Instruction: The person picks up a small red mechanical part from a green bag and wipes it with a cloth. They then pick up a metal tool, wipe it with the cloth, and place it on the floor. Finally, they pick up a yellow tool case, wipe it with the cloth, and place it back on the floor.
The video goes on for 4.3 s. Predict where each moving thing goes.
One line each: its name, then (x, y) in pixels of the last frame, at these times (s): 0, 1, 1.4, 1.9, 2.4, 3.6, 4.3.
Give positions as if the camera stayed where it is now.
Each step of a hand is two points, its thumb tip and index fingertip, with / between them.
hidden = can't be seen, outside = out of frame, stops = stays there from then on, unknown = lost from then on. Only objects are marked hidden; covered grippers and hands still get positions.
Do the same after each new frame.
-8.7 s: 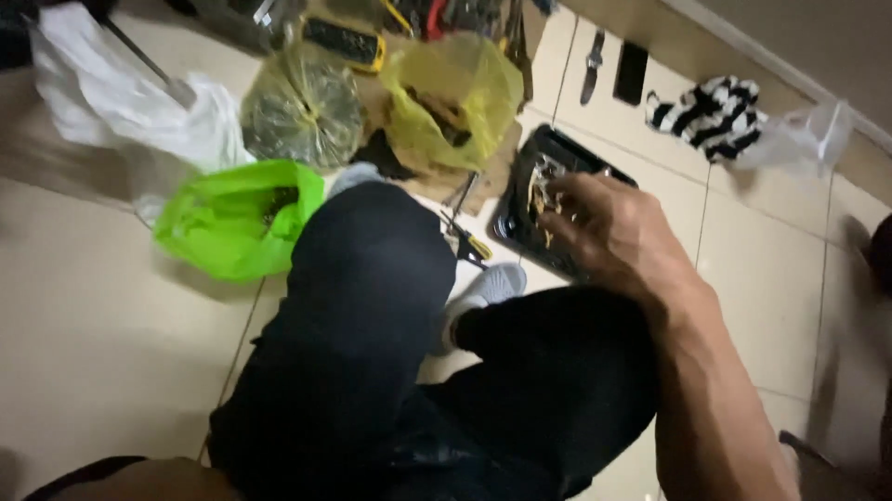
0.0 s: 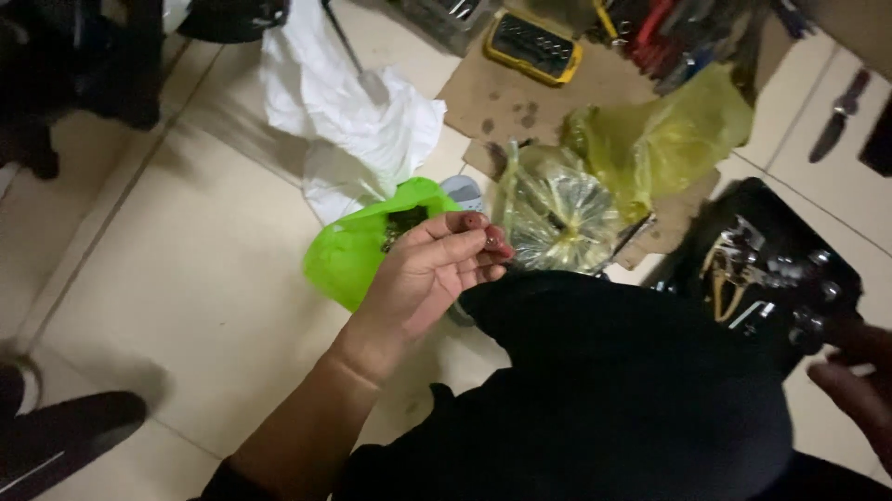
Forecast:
small red mechanical part: (491, 239) (769, 327) (786, 332) (783, 333) (788, 322) (802, 315) (825, 325)
left hand: (475, 236)/(483, 224) (736, 336)/(765, 279) (749, 340)/(780, 291) (753, 329)/(784, 269) (755, 319)/(761, 274) (764, 338)/(788, 301) (803, 372)/(826, 323)

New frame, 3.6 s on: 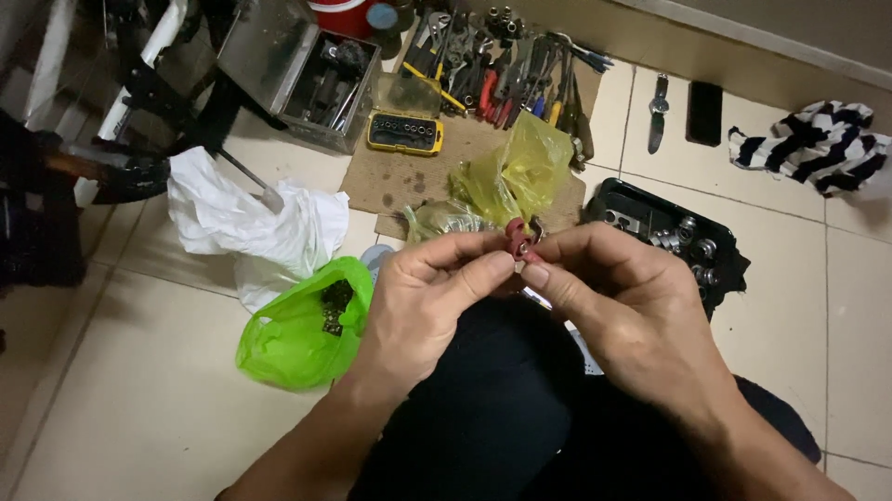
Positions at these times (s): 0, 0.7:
left hand: (501, 268)/(516, 241) (515, 279)/(515, 244)

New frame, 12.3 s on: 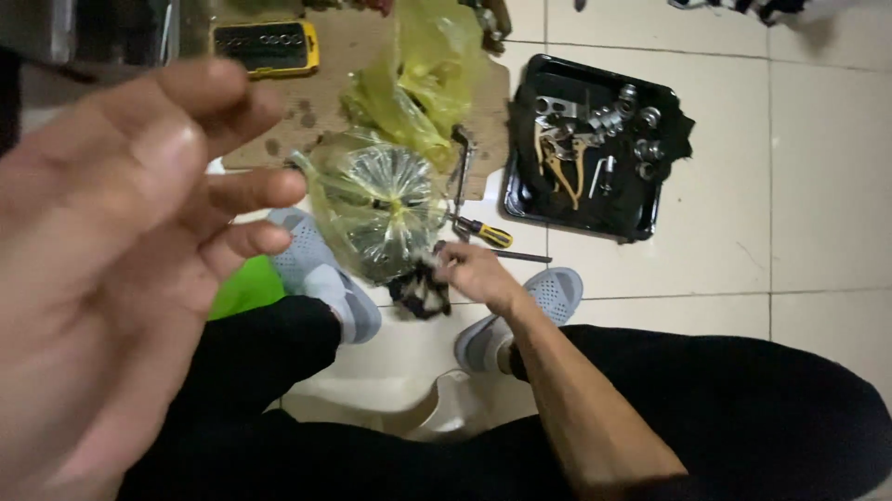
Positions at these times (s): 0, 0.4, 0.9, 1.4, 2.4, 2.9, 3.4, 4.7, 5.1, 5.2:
black and cream striped rag: (421, 288) (529, 297) (575, 354) (436, 283) (454, 300) (442, 297) (478, 293) (698, 281) (751, 241) (758, 236)
right hand: (445, 278)/(442, 273) (485, 272)/(486, 252) (492, 318)/(475, 257) (453, 303)/(431, 289) (399, 343)/(417, 268) (443, 292)/(426, 236) (453, 272)/(457, 236) (644, 267)/(654, 219) unknown

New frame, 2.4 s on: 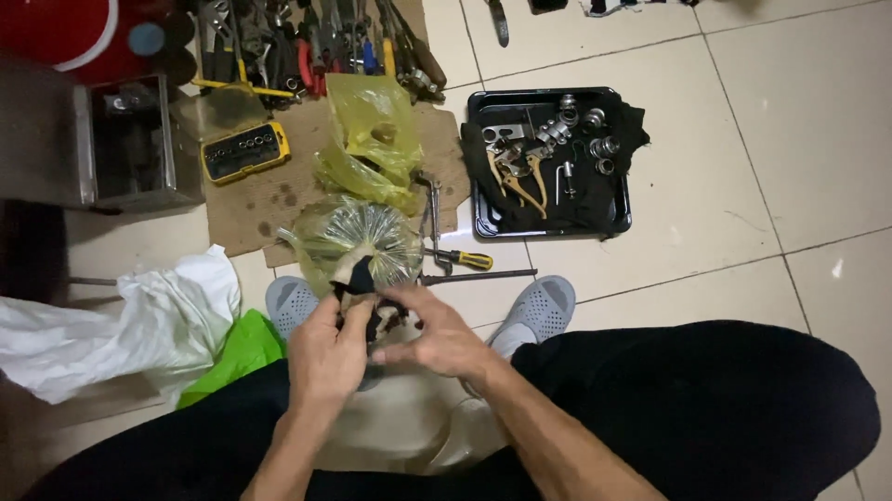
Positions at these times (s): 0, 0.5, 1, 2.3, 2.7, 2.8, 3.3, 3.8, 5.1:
black and cream striped rag: (371, 303) (371, 305) (394, 295) (512, 239) (631, 202) (649, 197) (438, 297) (419, 254) (419, 254)
yellow and black screwdriver: (467, 259) (467, 259) (467, 259) (467, 259) (467, 259) (467, 259) (467, 259) (453, 253) (407, 254)
long dark metal tool: (478, 276) (478, 276) (478, 276) (478, 276) (478, 276) (478, 276) (478, 276) (412, 218) (367, 138)
knotted translucent bag of parts: (360, 244) (360, 244) (360, 244) (360, 244) (360, 244) (360, 244) (358, 240) (357, 221) (356, 211)
left hand: (366, 297)/(365, 319) (357, 305)/(353, 301) (407, 298)/(417, 302) (295, 267)/(370, 257) (114, 210)/(194, 185) (160, 175)/(210, 160) (365, 251)/(361, 252) (397, 254)/(397, 259) (423, 232)/(425, 231)
right hand: (369, 359)/(380, 293) (398, 308)/(379, 264) (407, 289)/(408, 258) (534, 245)/(531, 204) unknown

